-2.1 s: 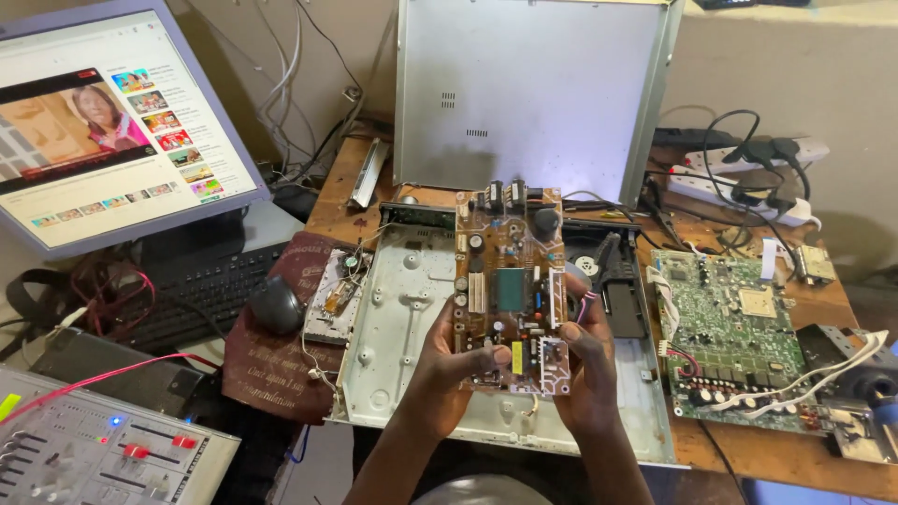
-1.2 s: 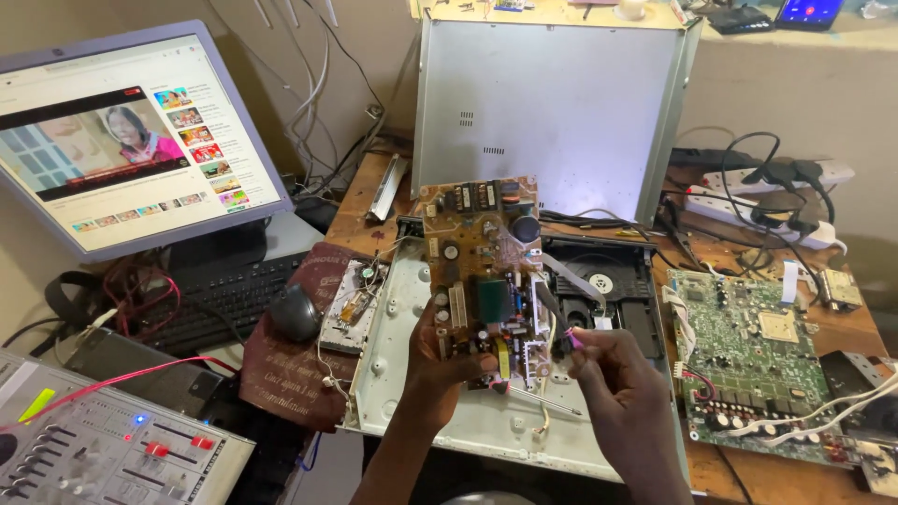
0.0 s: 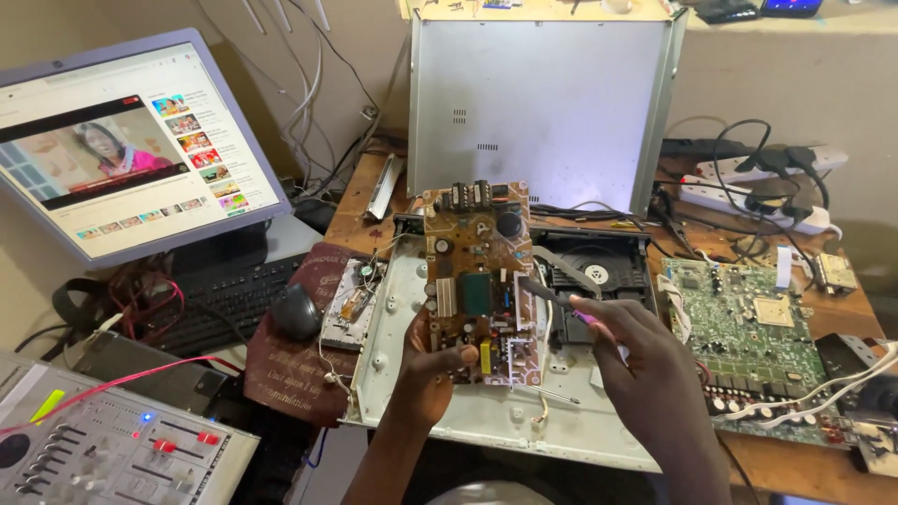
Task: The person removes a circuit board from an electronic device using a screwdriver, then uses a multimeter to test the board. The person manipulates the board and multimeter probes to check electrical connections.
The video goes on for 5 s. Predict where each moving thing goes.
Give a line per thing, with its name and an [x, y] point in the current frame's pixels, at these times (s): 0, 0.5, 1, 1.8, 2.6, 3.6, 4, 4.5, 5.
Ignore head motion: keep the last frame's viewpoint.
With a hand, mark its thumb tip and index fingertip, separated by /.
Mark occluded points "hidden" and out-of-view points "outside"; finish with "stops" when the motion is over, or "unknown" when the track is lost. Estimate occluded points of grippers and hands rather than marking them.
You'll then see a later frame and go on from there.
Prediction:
brown power supply circuit board: [480, 285] [477, 294] [477, 300] [452, 267] [425, 261] [400, 259] [417, 272] [446, 296] [481, 298]
pink and black toothbrush: [572, 311] [565, 345] [565, 346] [547, 347] [512, 351] [517, 333] [692, 306] [684, 310] [696, 330]
left hand: [475, 355]/[465, 302] [476, 362]/[466, 301] [472, 367]/[465, 312] [463, 329]/[440, 284] [440, 326]/[422, 280] [437, 313]/[414, 272] [436, 336]/[424, 288] [456, 334]/[418, 307] [464, 316]/[455, 308]
right hand: [597, 339]/[572, 300] [599, 370]/[563, 343] [605, 371]/[568, 348] [567, 384]/[547, 348] [518, 379]/[513, 354] [521, 365]/[520, 340] [694, 326]/[696, 303] [682, 319]/[693, 297] [532, 326]/[529, 304]

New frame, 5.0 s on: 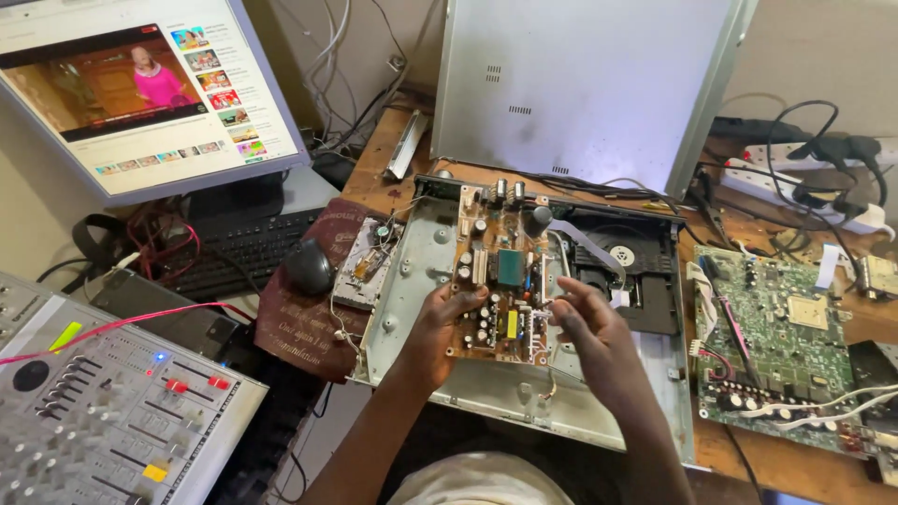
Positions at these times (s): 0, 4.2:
right hand: [557, 308]/[554, 284] outside

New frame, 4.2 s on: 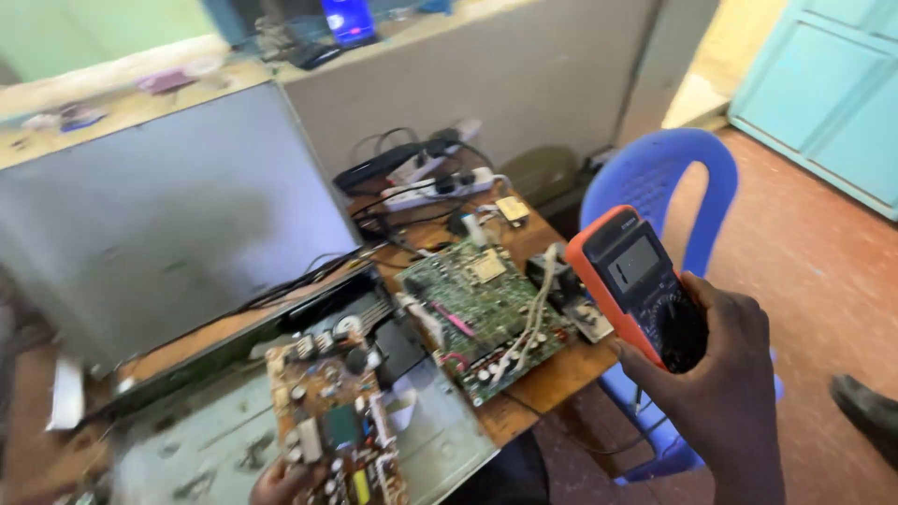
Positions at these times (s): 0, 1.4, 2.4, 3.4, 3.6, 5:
orange digital multimeter: [638, 292] [217, 409] [315, 345] [449, 288] [450, 290] [479, 297]
red multimeter probe with lead: hidden [453, 431] hidden hidden [485, 361] [413, 444]
white wire bundle: [537, 309] [537, 309] [537, 309] [537, 309] [553, 285] [567, 315]
right hand: [626, 354]/[688, 280] [299, 424]/[334, 339] [402, 359]/[426, 304] [503, 305]/[531, 270] [528, 345]/[539, 304] [575, 346]/[613, 322]

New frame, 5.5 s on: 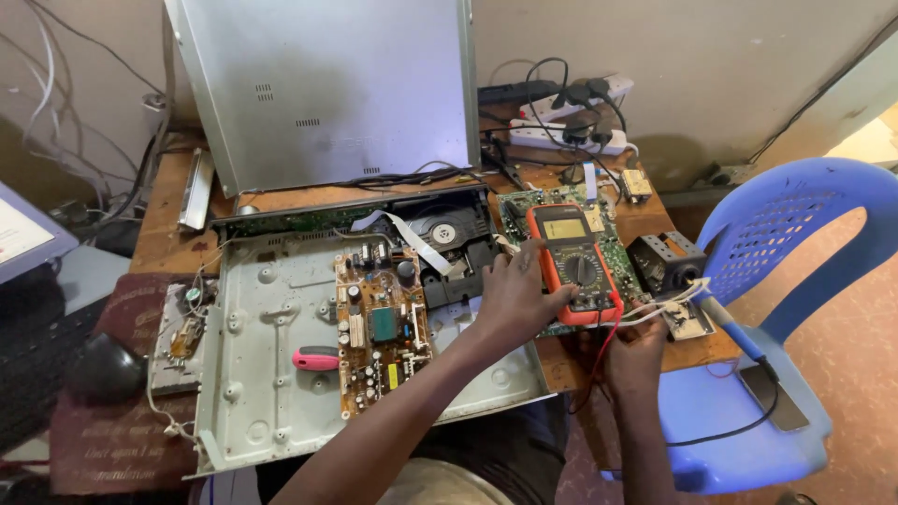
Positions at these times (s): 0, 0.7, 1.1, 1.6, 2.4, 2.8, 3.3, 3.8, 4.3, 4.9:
orange digital multimeter: [574, 264] [567, 265] [567, 264] [556, 251] stops
red multimeter probe with lead: [596, 368] [596, 368] [596, 368] [595, 378] [543, 384] [462, 310] [401, 366] [384, 335] [372, 310] [375, 310]
black multimeter probe with lead: hidden [587, 369] [587, 369] [587, 369] [573, 363] [516, 352] [448, 339] [519, 316] [515, 322] [496, 324]
white wire bundle: [657, 306] [661, 295] [622, 277] stops
left hand: [580, 290]/[543, 248] [572, 292]/[539, 246] [571, 295]/[537, 245] [567, 404]/[562, 358] [517, 276]/[559, 295] [485, 353]/[506, 371] [437, 225]/[453, 215] [479, 323]/[494, 338] [421, 304]/[425, 292] [417, 320]/[422, 307]
right hand: [600, 319]/[635, 302] [632, 324]/[636, 314] [611, 331]/[616, 329] [587, 372]/[582, 347] [570, 399]/[540, 421] [553, 245]/[505, 242] [431, 364]/[432, 362] [520, 308]/[500, 296] [506, 326]/[526, 307] [477, 331]/[501, 313]

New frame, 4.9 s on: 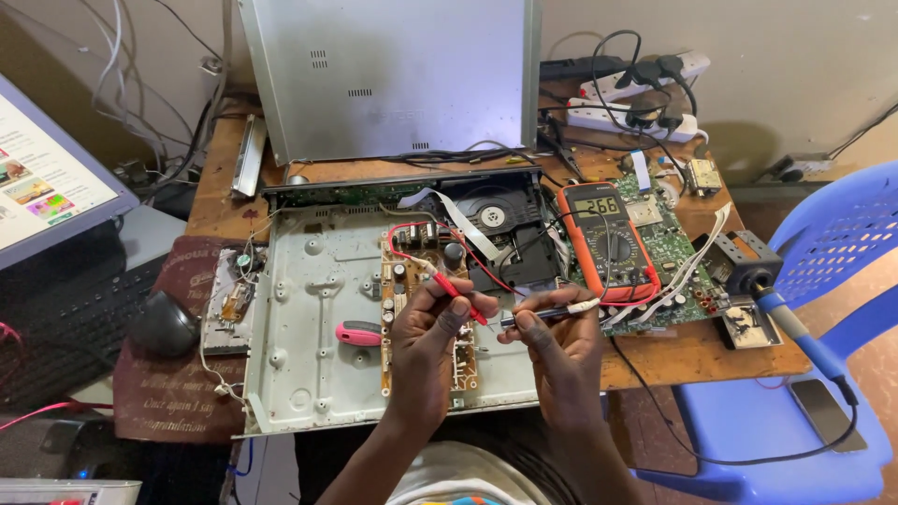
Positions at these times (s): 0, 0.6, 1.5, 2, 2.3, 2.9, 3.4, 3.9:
brown power supply circuit board: [425, 302] [425, 302] [425, 302] [404, 313] [406, 310] [450, 275] [422, 274] [405, 290]
red multimeter probe with lead: [457, 296] [496, 314] [564, 302] [470, 319] [485, 315] [527, 312] [497, 307] [509, 323]
black multimeter probe with lead: [547, 313] [521, 313] [550, 302] hidden hidden hidden hidden hidden
pink-handled screwdriver: [362, 334] [362, 334] [362, 334] [353, 343] [351, 339] [308, 308] stops
left hand: [464, 301]/[469, 289] [470, 326]/[477, 311] [386, 373]/[391, 285] [362, 355]/[368, 317] [347, 358]/[352, 329] [403, 336]/[402, 298] [410, 319]/[429, 267] [410, 339]/[386, 274]
right hand: [524, 318]/[551, 301] [526, 314]/[504, 308] [552, 292]/[558, 284] [428, 329]/[474, 328] [447, 326]/[483, 333] [502, 311]/[508, 316] [451, 316]/[467, 326] [488, 279]/[511, 319]

